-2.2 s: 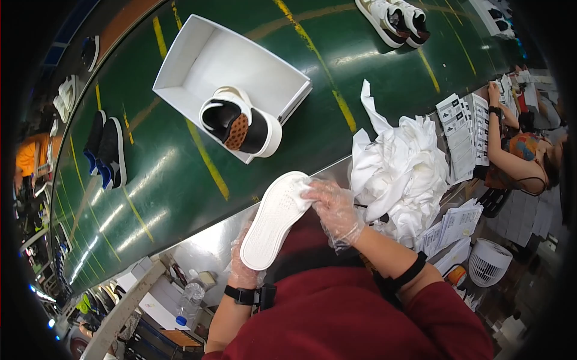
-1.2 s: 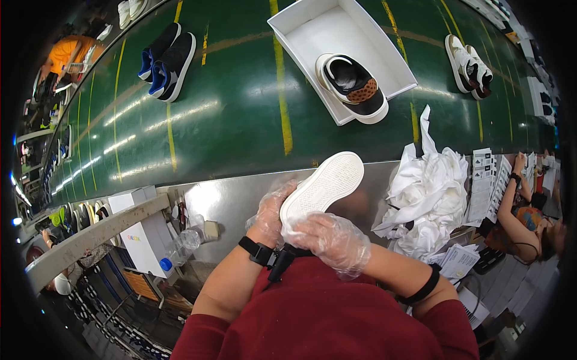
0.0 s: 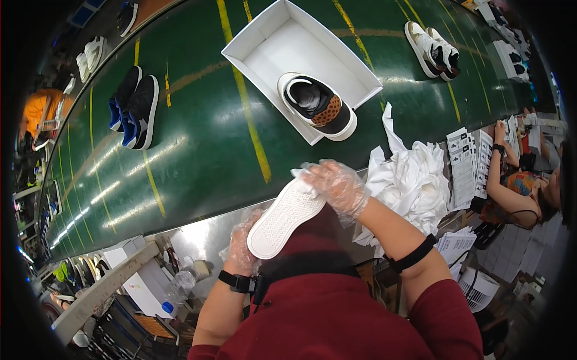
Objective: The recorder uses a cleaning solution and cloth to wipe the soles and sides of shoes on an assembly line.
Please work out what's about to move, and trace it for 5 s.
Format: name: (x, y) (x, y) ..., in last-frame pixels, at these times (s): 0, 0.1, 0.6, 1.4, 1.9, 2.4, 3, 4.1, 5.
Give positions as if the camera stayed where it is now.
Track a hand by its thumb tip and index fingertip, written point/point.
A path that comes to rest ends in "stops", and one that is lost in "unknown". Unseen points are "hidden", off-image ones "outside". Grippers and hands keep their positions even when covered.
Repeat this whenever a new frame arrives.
white sneaker with black and orange heel: (284, 216) (286, 215) (282, 216) (262, 220) (258, 175) (250, 175) (231, 173) (377, 71) (357, 64)
white sneaker with black and orange heel: (316, 106) (316, 106) (316, 106) (316, 106) (316, 106) (316, 106) (316, 106) (316, 106) (247, 223)
small white wiping cloth: (305, 180) (329, 175) (308, 211) (305, 173) (262, 246) (215, 248) (194, 217) (384, 117) (355, 152)
left hand: (257, 210)/(267, 209) (258, 213)/(269, 211) (254, 217)/(270, 206) (238, 224)/(252, 215) (220, 184)/(234, 176) (214, 185)/(233, 181) (191, 198)/(212, 187) (376, 86)/(376, 62) (190, 225)/(207, 211)
right hand: (315, 190)/(298, 176) (333, 181)/(319, 169) (320, 224)/(309, 220) (329, 191)/(309, 178) (282, 237)/(262, 236) (242, 258)/(218, 256) (224, 223)/(204, 224) (390, 128)/(392, 107) (363, 169)/(361, 143)

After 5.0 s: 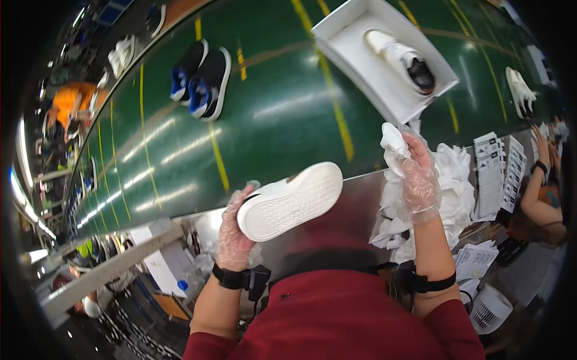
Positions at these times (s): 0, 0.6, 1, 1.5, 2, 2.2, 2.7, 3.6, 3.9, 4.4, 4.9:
white sneaker with black and orange heel: (290, 202) (309, 213) (294, 222) (298, 219) (295, 222) (298, 219) (304, 222) (299, 220) (297, 220) (292, 221) (272, 228)
small white wiping cloth: (394, 144) (254, 246) (267, 198) (313, 229) (263, 195) (255, 226) (298, 185) (337, 204) (336, 212) (319, 231) (309, 195)
left hand: (239, 193)/(255, 184) (260, 227)/(266, 219) (261, 212)/(267, 207) (260, 211)/(263, 210) (263, 211)/(265, 208) (262, 207)/(267, 203) (264, 211)/(266, 208) (255, 208)/(266, 205) (254, 211)/(267, 206) (248, 212)/(261, 208) (238, 238)/(246, 230)
right hand: (400, 160)/(400, 136) (274, 244)/(255, 237) (277, 209)/(267, 203) (318, 233)/(304, 229) (275, 203)/(262, 198) (270, 222)/(256, 219) (296, 195)/(288, 190) (341, 210)/(329, 201) (355, 216)/(341, 206) (329, 229)/(318, 223) (319, 195)/(309, 181)

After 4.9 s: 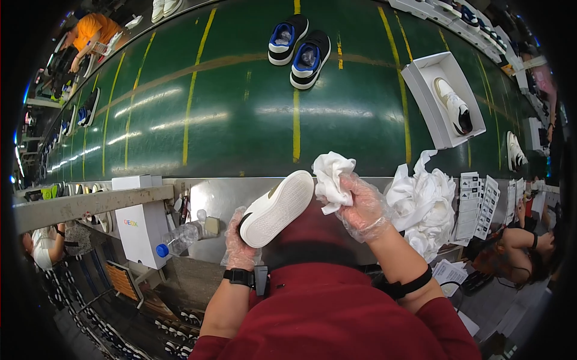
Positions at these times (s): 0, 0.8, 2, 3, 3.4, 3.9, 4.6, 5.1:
white sneaker with black and orange heel: (276, 209) (306, 242) stops
small white wiping cloth: (332, 178) (294, 183) (293, 182) (288, 185) (260, 170) (289, 149) stops
clear plastic bottle with blue cap: (180, 239) (180, 239) (180, 239) (175, 242) (198, 209) (252, 158) (263, 144) (256, 151)
left hand: (236, 213)/(245, 207) (288, 185)/(289, 173) (288, 187)/(281, 173) (198, 231)/(171, 236) (220, 217)/(192, 190) (244, 183)/(244, 139) (233, 158)/(250, 127) (239, 162)/(245, 133)
right hand: (344, 178)/(333, 166) (303, 192)/(302, 171) (295, 189)/(292, 173) (296, 186)/(292, 173) (272, 175)/(267, 160) (296, 159)/(289, 143) (293, 155)/(289, 140) (292, 157)/(287, 141)

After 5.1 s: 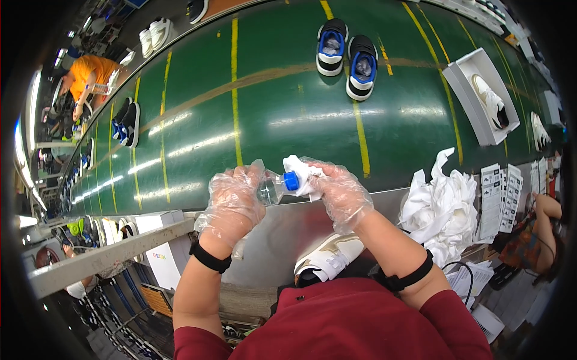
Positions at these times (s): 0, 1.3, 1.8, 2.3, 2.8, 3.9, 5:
white sneaker with black and orange heel: (328, 258) (328, 258) (316, 244) (313, 202) (318, 181) (304, 179) (278, 165)
small white wiping cloth: (302, 175) (366, 189) (385, 196) (303, 176) (294, 188) (313, 106) (291, 241)
clear plastic bottle with blue cap: (270, 188) (200, 265) stops
left hand: (257, 194)/(259, 167) (295, 287)/(292, 277) (305, 261)/(299, 243) (288, 204)/(303, 202) (286, 186)/(301, 182) (274, 172)/(294, 176) (250, 167)/(270, 164)
right hand: (307, 183)/(302, 166) (378, 191)/(370, 178) (394, 200)/(389, 185) (323, 198)/(307, 191) (315, 215)/(293, 198) (339, 115)/(321, 112) (311, 252)/(290, 249)

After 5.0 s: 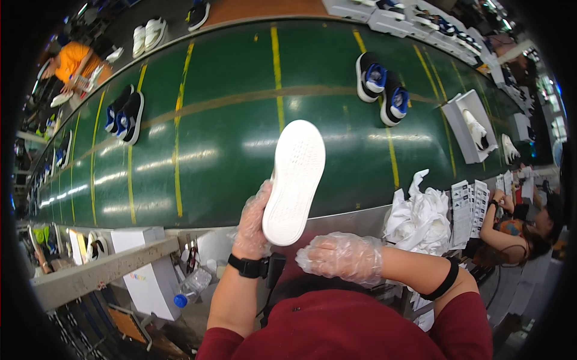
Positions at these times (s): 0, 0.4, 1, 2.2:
white sneaker with black and orange heel: (294, 183) (324, 214) (341, 204) (335, 190)
small white wiping cloth: (307, 258) (360, 149) (380, 139) (372, 122)
left hand: (265, 183)/(283, 182) (291, 203)/(309, 207) (324, 201)/(326, 195) (306, 188)/(316, 192)
right hand: (326, 267)/(308, 265) (375, 170)/(366, 168) (377, 173)/(369, 160) (371, 146)/(372, 136)

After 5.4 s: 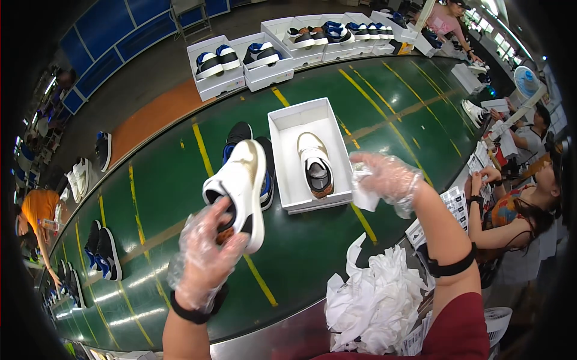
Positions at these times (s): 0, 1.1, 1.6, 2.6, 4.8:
white sneaker with black and orange heel: (315, 165) (356, 122) (339, 143) (226, 341) (202, 311)
white sneaker with black and orange heel: (237, 192) (288, 114) (287, 133) (285, 185) (285, 185)
small white wiping cloth: (363, 187) (393, 146) (343, 208) (218, 326) (241, 353)
left hand: (242, 238)/(226, 202) (295, 143)/(297, 120) (286, 177)/(284, 170) (222, 342)/(239, 336) (200, 317)/(198, 319)
right hand: (362, 185)/(352, 158) (384, 131)/(376, 123) (378, 188)/(366, 174) (249, 344)/(224, 340) outside

